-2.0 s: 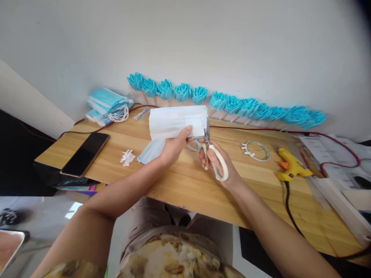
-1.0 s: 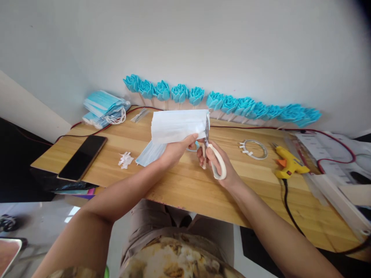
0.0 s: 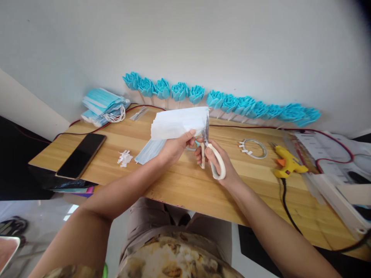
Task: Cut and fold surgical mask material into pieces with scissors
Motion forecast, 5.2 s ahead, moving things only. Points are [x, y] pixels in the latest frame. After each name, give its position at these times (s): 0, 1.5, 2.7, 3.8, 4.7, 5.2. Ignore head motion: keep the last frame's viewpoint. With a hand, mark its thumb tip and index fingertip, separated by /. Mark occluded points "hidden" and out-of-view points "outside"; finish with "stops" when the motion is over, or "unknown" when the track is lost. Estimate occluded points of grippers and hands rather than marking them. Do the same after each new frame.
white-handled scissors: [209, 148] [210, 147] [204, 150] [201, 146] [203, 149] [203, 149]
right hand: [204, 147]/[198, 143] [205, 145]/[199, 142] [195, 151]/[193, 145] [195, 142]/[193, 146] [197, 147]/[195, 152] [196, 146]/[196, 153]

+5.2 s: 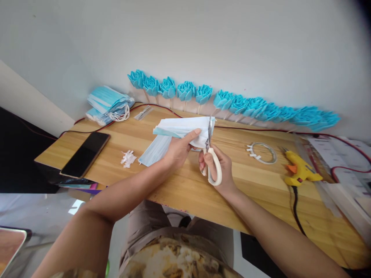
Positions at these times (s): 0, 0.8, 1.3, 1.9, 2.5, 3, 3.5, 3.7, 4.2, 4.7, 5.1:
white and blue surgical mask sheet: [184, 128] [184, 127] [177, 126] [177, 126] [180, 126] [178, 126] [180, 127] [180, 128] [182, 129] [182, 128] [176, 125]
right hand: [203, 150]/[202, 157] [201, 151]/[202, 160] [200, 151]/[196, 150] [203, 150]/[195, 147] [206, 148]/[201, 154] [206, 149]/[197, 145] [206, 147]/[200, 151] [204, 147]/[200, 151] [203, 148]/[205, 157] [203, 147]/[206, 160] [196, 153]/[193, 147]

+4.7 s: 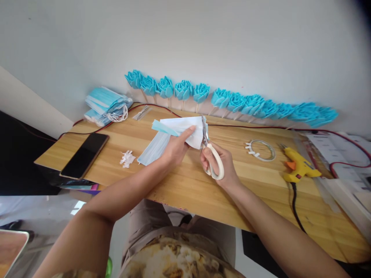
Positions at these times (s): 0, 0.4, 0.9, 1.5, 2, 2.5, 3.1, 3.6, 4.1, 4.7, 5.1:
white-handled scissors: [209, 148] [205, 151] [206, 148] [207, 147] [207, 146] [208, 146] [208, 146] [211, 146] [211, 145] [207, 152] [231, 133]
white and blue surgical mask sheet: [180, 127] [174, 124] [175, 124] [178, 126] [177, 127] [179, 127] [181, 130] [185, 132] [185, 132] [161, 116] [180, 121]
left hand: [197, 125]/[195, 126] [194, 124]/[190, 126] [195, 123]/[192, 125] [198, 124]/[195, 131] [195, 124]/[194, 127] [196, 125]/[196, 128] [197, 126]/[197, 132] [196, 128]/[200, 134] [197, 127]/[198, 132] [175, 113]/[174, 112] [194, 125]/[191, 123]
right hand: [201, 146]/[205, 158] [194, 151]/[192, 146] [205, 146]/[194, 147] [204, 145]/[197, 149] [202, 145]/[198, 149] [203, 143]/[199, 149] [201, 144]/[201, 153] [205, 142]/[205, 154] [204, 142]/[205, 154] [208, 151]/[193, 149] [220, 137]/[220, 125]

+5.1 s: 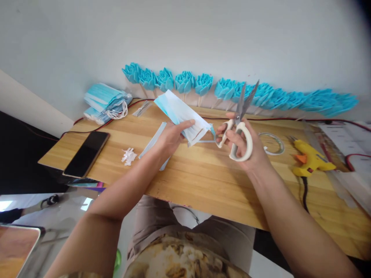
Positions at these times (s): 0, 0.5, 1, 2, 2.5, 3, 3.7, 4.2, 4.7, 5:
white-handled scissors: [238, 127] [226, 134] [236, 129] [236, 129] [234, 130] [231, 132] [223, 135] [225, 134] [222, 135] [213, 145]
white and blue surgical mask sheet: [182, 116] [193, 120] [204, 124] [205, 123] [205, 127] [206, 131] [193, 124] [194, 130] [187, 123] [177, 117]
left hand: [197, 120]/[194, 117] [202, 125]/[196, 117] [196, 121]/[195, 117] [191, 114]/[193, 115] [196, 114]/[198, 117] unknown
right hand: [225, 132]/[225, 118] [210, 140]/[213, 126] [219, 134]/[222, 121] [219, 132]/[225, 121] [218, 134]/[223, 122] [212, 138]/[219, 123] [207, 141]/[212, 127] [210, 139]/[214, 126] [208, 138]/[207, 128] [204, 150]/[199, 147]

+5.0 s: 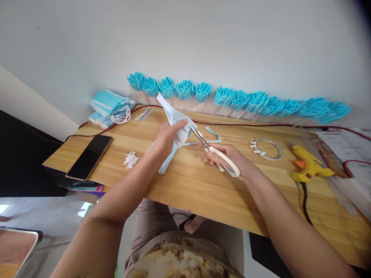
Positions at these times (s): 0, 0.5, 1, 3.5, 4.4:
white and blue surgical mask sheet: [178, 123] [182, 124] [185, 127] hidden [179, 116]
left hand: [190, 119]/[184, 122] [195, 124]/[190, 125] [198, 127]/[195, 129] unknown
right hand: [203, 154]/[199, 151] [203, 154]/[202, 155] [205, 152]/[203, 155] [201, 151]/[196, 147] [201, 151]/[197, 144]

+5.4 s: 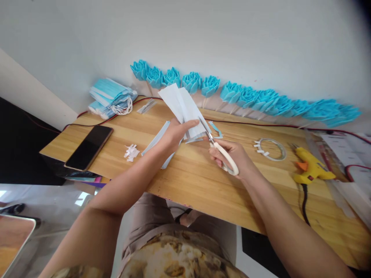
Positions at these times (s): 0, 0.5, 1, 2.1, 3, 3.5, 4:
white and blue surgical mask sheet: [184, 110] [183, 107] [180, 105] [192, 112] stops
left hand: [201, 120]/[197, 118] [202, 119]/[198, 116] [201, 117]/[197, 113] [209, 127]/[203, 123] [211, 126]/[205, 121] [211, 126]/[205, 120] [208, 123]/[203, 120]
right hand: [203, 150]/[200, 140] [208, 148]/[201, 143] [209, 149]/[202, 146] [207, 147]/[209, 149] [208, 147]/[212, 150] [206, 148]/[209, 148] [206, 148]/[212, 151]

